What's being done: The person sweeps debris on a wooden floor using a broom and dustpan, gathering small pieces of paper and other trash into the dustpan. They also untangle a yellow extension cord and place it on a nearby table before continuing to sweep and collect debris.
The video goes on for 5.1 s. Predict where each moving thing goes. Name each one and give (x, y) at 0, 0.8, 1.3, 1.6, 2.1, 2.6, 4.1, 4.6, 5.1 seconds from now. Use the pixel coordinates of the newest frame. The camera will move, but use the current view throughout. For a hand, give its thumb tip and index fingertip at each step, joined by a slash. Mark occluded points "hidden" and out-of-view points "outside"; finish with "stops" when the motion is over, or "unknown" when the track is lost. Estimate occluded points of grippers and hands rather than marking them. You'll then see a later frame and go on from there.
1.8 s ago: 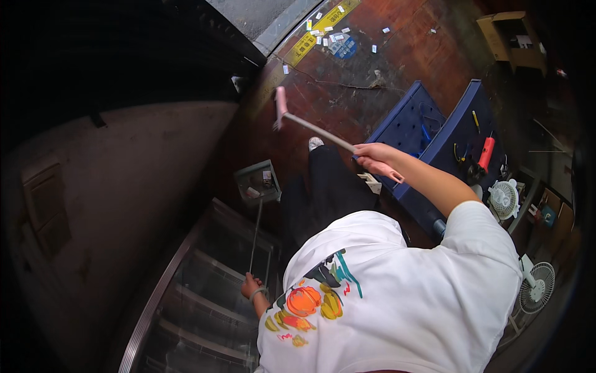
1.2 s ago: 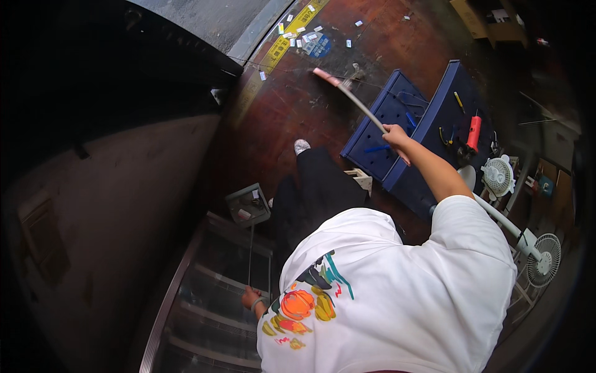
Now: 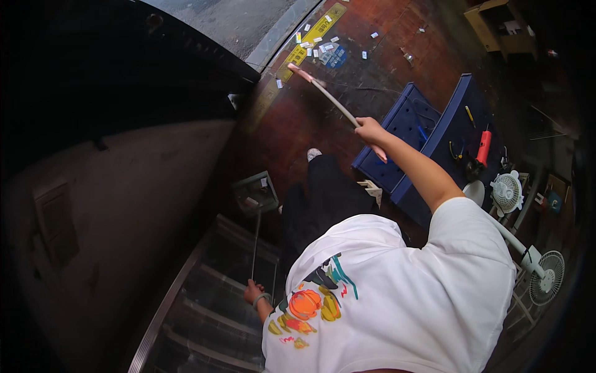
pink broom: (331, 98) (323, 113) (311, 115) (321, 136) (280, 190) (372, 115) (356, 198) (368, 196) (356, 199)
long-handled gray-green dustpan: (255, 194) (251, 204) (252, 208) (254, 210) (249, 214) (247, 184) (333, 153) stops
small white paper scrap: (279, 83) (279, 83) (274, 119) (271, 149) (273, 150) hidden hidden hidden hidden
left hand: (249, 279)/(255, 283) (251, 286)/(257, 288) (256, 288)/(262, 291) (257, 289)/(263, 292) (253, 289)/(260, 293) (240, 267)/(247, 270) (392, 93)/(411, 55) unknown
right hand: (356, 129)/(352, 120) (370, 140)/(361, 129) (332, 138)/(338, 143) (364, 162)/(363, 153) (301, 190)/(304, 191) (386, 152)/(384, 141) (333, 242)/(328, 238) (341, 241)/(334, 241) (331, 238)/(324, 239)

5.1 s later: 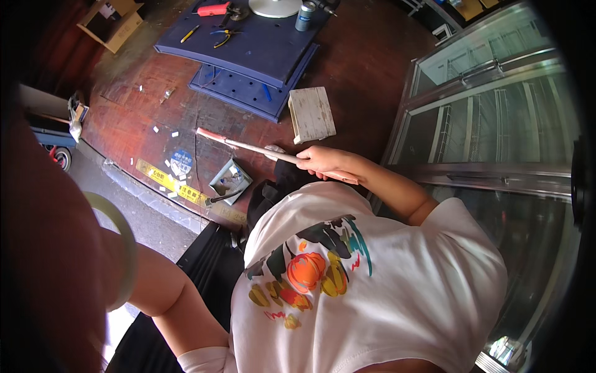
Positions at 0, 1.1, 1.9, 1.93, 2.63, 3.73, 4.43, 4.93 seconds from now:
pink broom: (263, 151) (271, 145) (281, 153) (282, 154) (292, 151) (267, 149) (266, 152) (313, 137)
right hand: (299, 165)/(303, 170) (304, 171)/(309, 178) (309, 178)/(314, 183) (309, 178)/(315, 184) (320, 181)/(318, 180) (282, 173)/(282, 173) (268, 169)/(274, 172) (333, 156)/(335, 157)

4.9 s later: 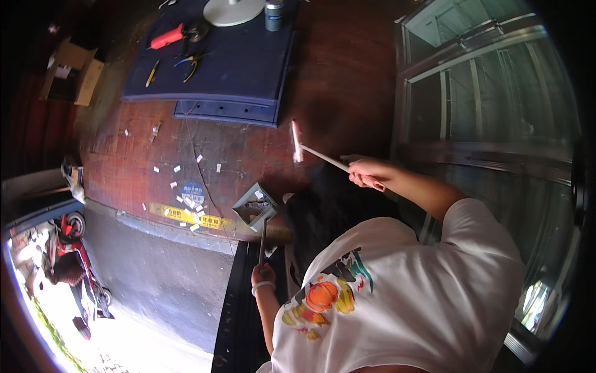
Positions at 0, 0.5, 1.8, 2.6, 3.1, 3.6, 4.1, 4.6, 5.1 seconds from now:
pink broom: (324, 158) (351, 127) outside (395, 12) outside outside outside outside outside
long-handled gray-green dustpan: (255, 207) (274, 167) (311, 71) (330, 3) outside outside outside outside outside
left hand: (257, 265)/(260, 264) (271, 248)/(277, 245) (356, 136)/(357, 137) (333, 17)/(337, 22) outside outside outside outside outside
right hand: (351, 174)/(353, 175) (381, 129)/(377, 129) (361, 0)/(363, 0) (394, 14)/(393, 15) outside outside outside outside outside

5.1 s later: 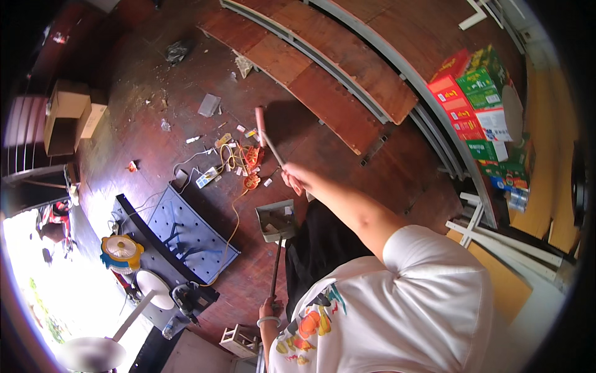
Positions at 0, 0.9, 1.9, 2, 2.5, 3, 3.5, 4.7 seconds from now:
pink broom: (274, 151) (255, 145) (269, 146) (268, 143) (289, 147) (283, 148) (258, 145) (152, 237)
long-handled gray-green dustpan: (277, 221) (286, 176) (279, 161) stops
white power strip with yellow cord: (207, 177) (207, 177) (207, 177) (207, 177) (207, 177) (213, 195) (173, 221) (107, 326)
tangled red-orange string: (250, 158) (250, 158) (250, 158) (250, 158) (250, 158) (250, 159) (180, 176) (178, 254)
left hand: (270, 296)/(275, 296) (283, 233)/(288, 235) (220, 200)/(216, 198) (217, 194)/(213, 190) (234, 194)/(229, 193) (239, 199)/(238, 201) (186, 224)/(191, 225) (101, 372)/outside
right hand: (283, 167)/(287, 173) (284, 159)/(287, 162) (300, 166)/(303, 158) (300, 166)/(304, 158) (301, 181)/(308, 169) (301, 186)/(307, 174) (294, 167)/(299, 169) (168, 248)/(172, 254)

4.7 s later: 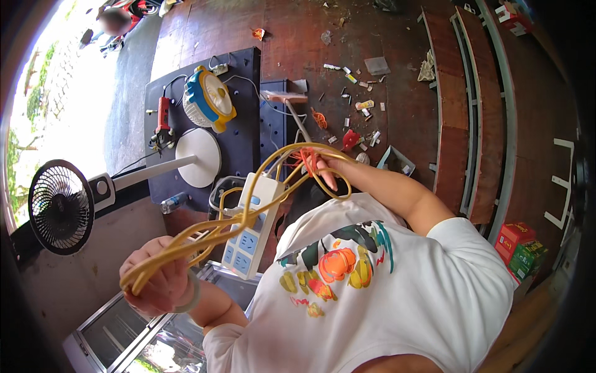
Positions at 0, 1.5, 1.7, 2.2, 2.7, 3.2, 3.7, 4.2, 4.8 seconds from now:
pink broom: (298, 121) (392, 88) (362, 104) (335, 116) (335, 108) (330, 111) (322, 159) hidden hidden
white power strip with yellow cord: (253, 224) (187, 183) (192, 173) (199, 173) (211, 172) (202, 181) (200, 183) (206, 177) (205, 176)
tangled red-orange string: (307, 161) (364, 129) (343, 136) (325, 149) (332, 143) (249, 133) (240, 144) (281, 142) (294, 148)
left hand: (123, 299)/(161, 308) (164, 170)/(165, 174) (176, 167)/(173, 172) (193, 177)/(174, 168) (311, 152)/(309, 145) (232, 143)/(238, 140) (223, 149)/(225, 148) (261, 154)/(269, 155) (280, 160)/(273, 155)
right hand: (305, 147)/(300, 155) (419, 123)/(411, 126) (392, 134)/(384, 139) (356, 141)/(347, 147) (364, 142)/(353, 145) (342, 150)/(343, 151) (318, 168)/(330, 158) (283, 150)/(280, 148) (287, 149)/(282, 155)

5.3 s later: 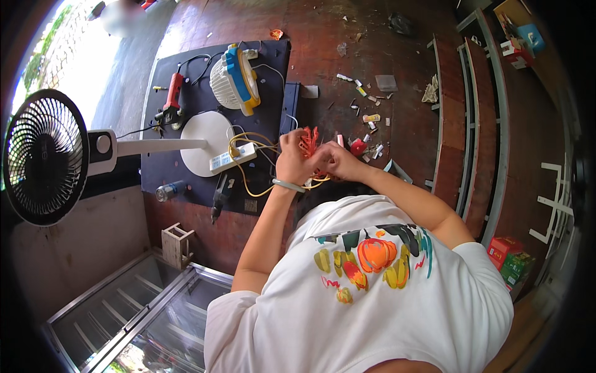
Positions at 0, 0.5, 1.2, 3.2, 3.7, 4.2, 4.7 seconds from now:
tangled red-orange string: (309, 143) (298, 149) (317, 151) (343, 139) (313, 142) (317, 129) (327, 136)
left hand: (318, 145)/(303, 137) (265, 135)/(270, 138) (295, 144)/(292, 137) (319, 144)/(319, 149) (288, 133)/(302, 135) (288, 138)/(291, 137) (217, 147)/(225, 144)
right hand: (319, 166)/(318, 156) (318, 174)/(325, 140) (344, 129)/(337, 142) (356, 124)/(346, 128) (333, 136)/(338, 132) (361, 124)/(359, 126) (388, 134)/(385, 134)

